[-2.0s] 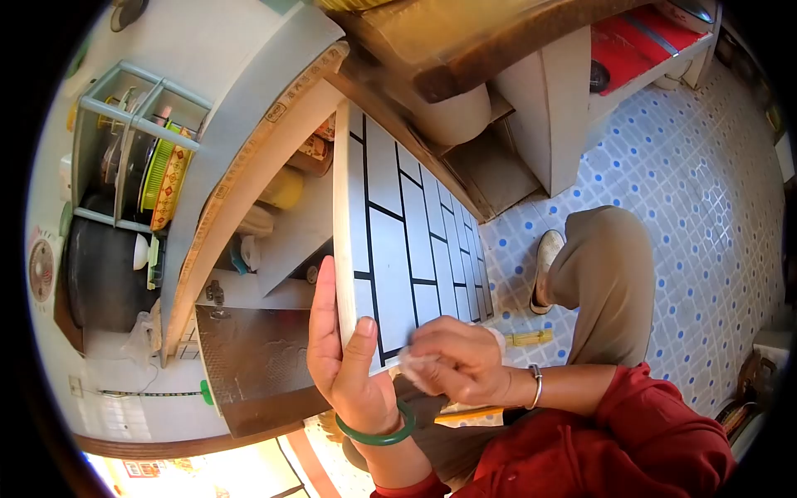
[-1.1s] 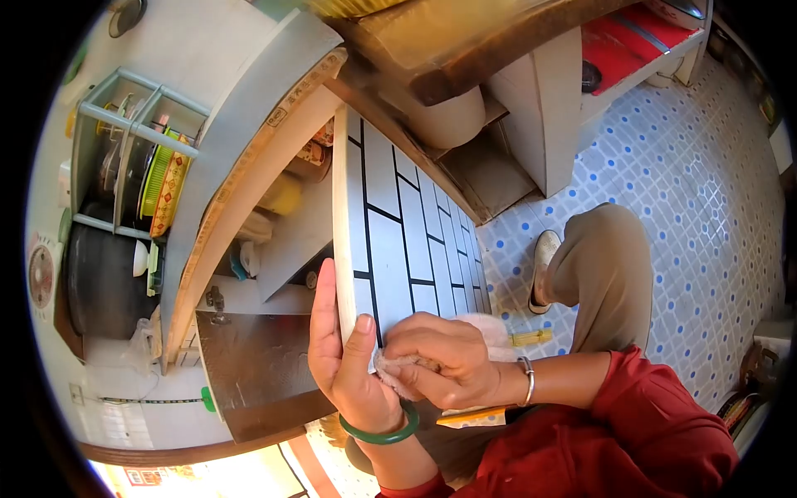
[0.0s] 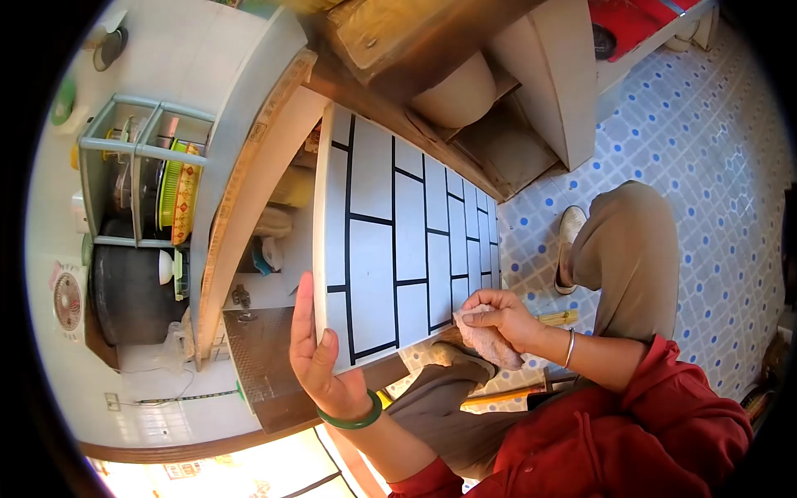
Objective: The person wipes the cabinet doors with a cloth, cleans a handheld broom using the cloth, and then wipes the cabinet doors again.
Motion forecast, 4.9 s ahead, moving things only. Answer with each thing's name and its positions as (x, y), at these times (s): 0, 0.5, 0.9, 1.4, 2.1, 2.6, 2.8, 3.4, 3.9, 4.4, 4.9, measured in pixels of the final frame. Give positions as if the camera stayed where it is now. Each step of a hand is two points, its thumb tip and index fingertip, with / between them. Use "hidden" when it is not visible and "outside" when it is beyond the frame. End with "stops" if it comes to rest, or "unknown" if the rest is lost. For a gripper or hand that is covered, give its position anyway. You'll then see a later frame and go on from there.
pale pink cloth: (488, 340) (461, 319) (473, 266) (467, 295) (473, 258) (495, 273) (495, 261) (487, 244) (500, 269) (439, 266) (470, 289)
white brick-pattern cabinet door: (401, 239) (399, 235) (402, 234) (400, 227) (398, 221) (410, 221) (413, 222) (411, 215) (396, 227) (385, 226) (381, 225)
left hand: (332, 333)/(307, 278) (326, 332)/(319, 280) (336, 331)/(321, 279) (335, 331)/(321, 277) (339, 334)/(320, 281) (348, 334)/(326, 281) (352, 336)/(329, 282) (342, 338)/(321, 280) (312, 335)/(295, 290) (316, 335)/(302, 285) (328, 340)/(304, 290)
right hand: (464, 319)/(464, 314) (448, 298)/(449, 288) (392, 314)/(387, 307) (395, 357)/(404, 358) (388, 289)/(398, 291) (416, 313)/(429, 313) (419, 212)/(429, 218) (412, 279)/(418, 278) (441, 277)/(446, 277) (428, 259)/(434, 260) (395, 232)/(400, 237)

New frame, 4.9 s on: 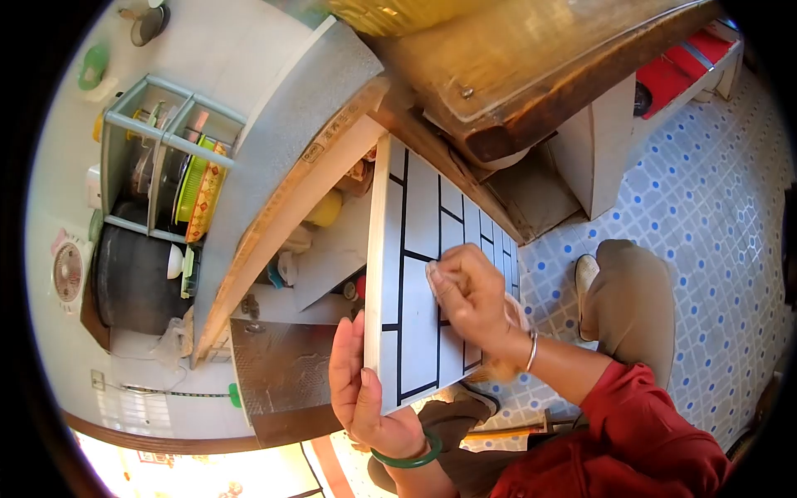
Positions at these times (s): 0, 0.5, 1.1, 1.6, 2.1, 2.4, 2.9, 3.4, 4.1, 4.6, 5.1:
pale pink cloth: (504, 336) (510, 321) (501, 331) (494, 290) (522, 302) (496, 330) (484, 311) (488, 336) (470, 348) (477, 338) (475, 344)
left hand: (369, 377)/(345, 324) (378, 378)/(349, 328) (338, 388)/(335, 332) (353, 396)/(347, 334) (355, 399)/(356, 333) (338, 403)/(354, 333) (333, 419)/(346, 339) (321, 418)/(340, 338) (328, 424)/(349, 342) (323, 420)/(343, 339) (317, 411)/(337, 337)
right hand: (437, 274)/(442, 279) (427, 328)/(436, 327) (405, 371)/(396, 368) (422, 380)/(410, 376) (418, 284)/(422, 279) (428, 415)/(424, 408) (409, 390)/(417, 388) (417, 411)/(408, 408) (372, 414)/(386, 409) (421, 412)/(410, 405) (426, 406)/(415, 398)

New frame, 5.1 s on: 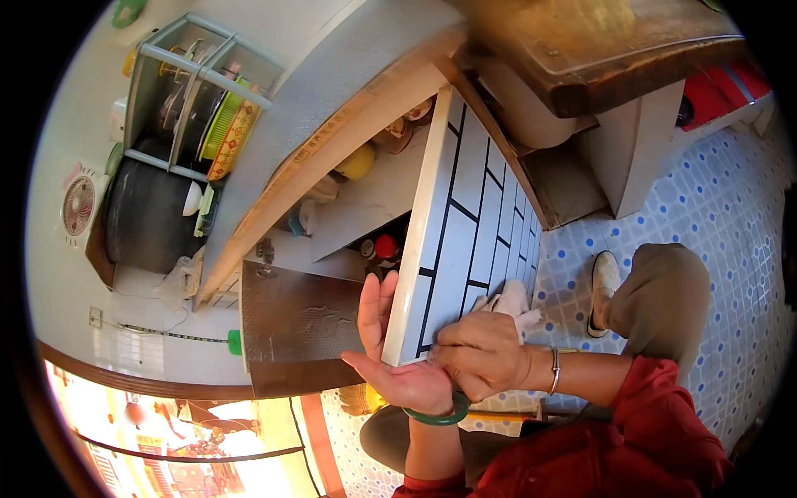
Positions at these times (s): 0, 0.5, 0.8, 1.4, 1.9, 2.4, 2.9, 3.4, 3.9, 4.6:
pale pink cloth: (509, 306) (506, 295) (509, 277) (533, 294) (496, 225) (566, 308) (570, 312) (518, 234) (563, 197) (550, 342)
white brick-pattern cabinet door: (473, 227) (473, 221) (471, 222) (491, 226) (491, 236) (510, 225) (518, 220) (485, 230) (540, 234) (559, 259)
left hand: (335, 358)/(369, 280) (353, 353)/(373, 285) (350, 348)/(365, 284) (404, 359)/(376, 297) (401, 358)/(411, 288) (420, 364)/(413, 296) (466, 361)/(397, 330) (368, 365)/(388, 300) (488, 361)/(494, 288) (451, 365)/(451, 289)
right hand: (450, 366)/(441, 355) (414, 351)/(431, 348) (425, 327)/(421, 317) (436, 341)/(448, 343) (480, 215)/(483, 221) (470, 320)/(473, 318) (452, 363)/(475, 357) (456, 128)/(460, 130) (485, 154)/(494, 157) (539, 330)/(545, 333)

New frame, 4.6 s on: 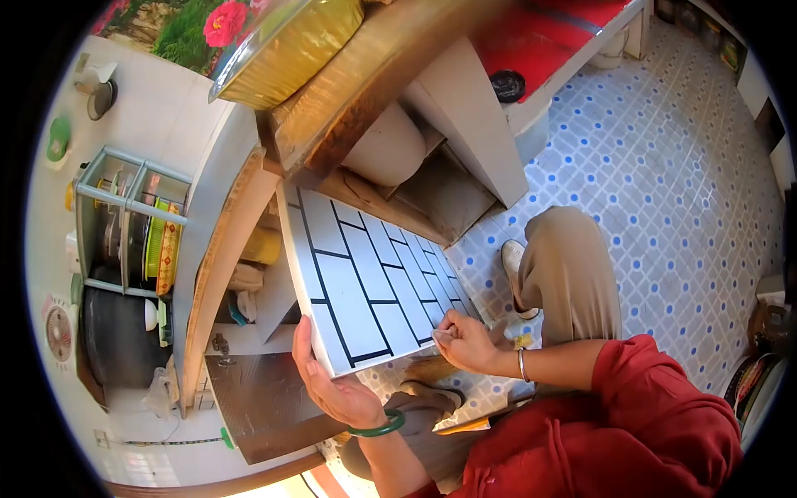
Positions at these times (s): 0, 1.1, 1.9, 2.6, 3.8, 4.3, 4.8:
pale pink cloth: (451, 341) (424, 342) (468, 375) (444, 363) (362, 326) (374, 305) (389, 298)
white brick-pattern cabinet door: (369, 276) (339, 281) (332, 284) (339, 280) (333, 272) stops
left hand: (306, 368)/(299, 321) (275, 368)/(278, 329) (258, 365)/(266, 327) (259, 367)/(266, 331) (265, 376)/(278, 336) (270, 378)/(282, 337) (274, 376)/(281, 343)
right hand: (435, 334)/(443, 335) (356, 366)/(362, 359) (437, 349)/(443, 347) (430, 345)/(433, 347) (330, 296)/(321, 284) (324, 315)/(323, 308) (328, 301)/(325, 296)

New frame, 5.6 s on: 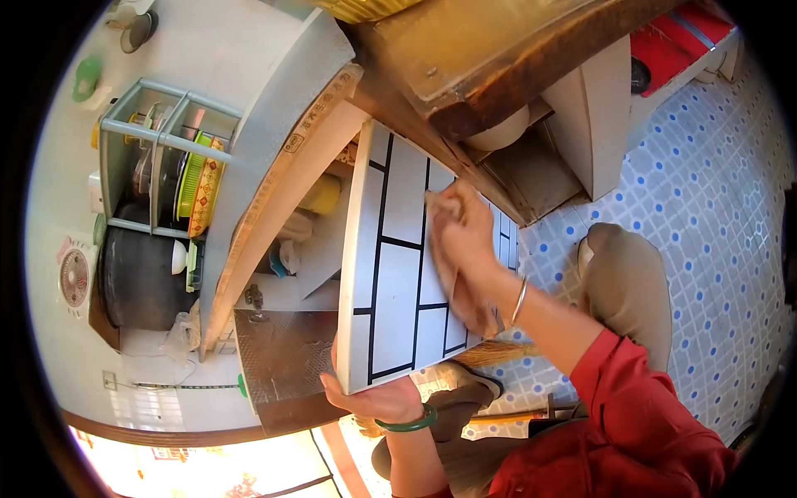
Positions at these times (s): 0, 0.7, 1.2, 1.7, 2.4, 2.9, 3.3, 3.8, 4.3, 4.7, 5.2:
pale pink cloth: (461, 286) (506, 268) (483, 245) (516, 230) (510, 232) (516, 227) (517, 225) (479, 289) (498, 289) (474, 327) (334, 369)
white brick-pattern cabinet door: (421, 254) (422, 256) (423, 256) (424, 263) (426, 260) (428, 259) (428, 259) (426, 260) (406, 258) (407, 253) (403, 233)
left hand: (321, 385)/(341, 334) (315, 381)/(331, 334) (316, 376)/(329, 337) (329, 393)/(314, 363) (325, 384)/(343, 340) (329, 394)/(345, 343) (331, 389)/(344, 340) (326, 383)/(330, 340) (288, 346)/(301, 313) (285, 343)/(301, 307) (337, 365)/(360, 325)
right hand: (441, 211)/(441, 206) (437, 226)/(445, 226) (451, 169)/(453, 165) (450, 189)/(452, 183) (446, 184)/(450, 182) (449, 204)/(450, 199) (450, 203)/(449, 196) (403, 340)/(384, 334) (488, 264)/(487, 260) (468, 287)/(467, 289) (325, 370)/(306, 353)

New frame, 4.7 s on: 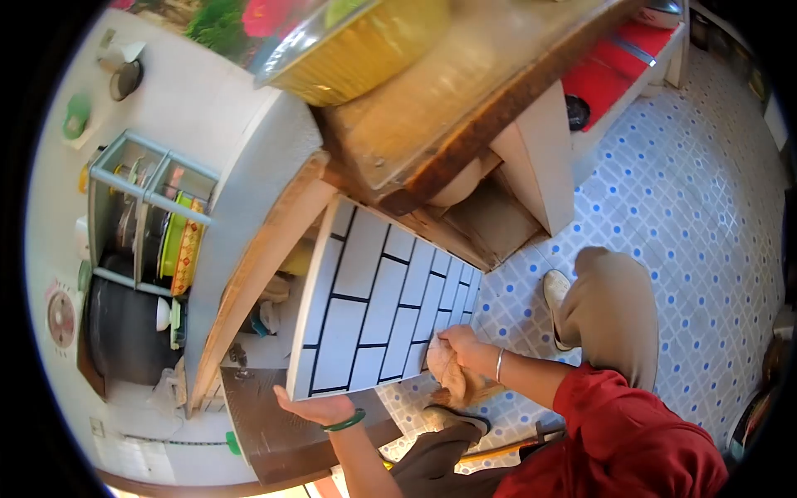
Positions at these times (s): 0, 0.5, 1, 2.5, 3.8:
pale pink cloth: (448, 369) (318, 398) (364, 320) hidden (334, 208)
white brick-pattern cabinet door: (376, 306) (369, 288) (363, 327) (336, 384) hidden
left hand: (273, 392)/(284, 360) (322, 407)/(339, 371) (459, 401)/(383, 379) (393, 423)/(333, 394) unknown
right hand: (438, 333)/(438, 335) (310, 401)/(294, 386) (352, 313)/(339, 307) (321, 219)/(312, 206) (319, 201)/(312, 197)

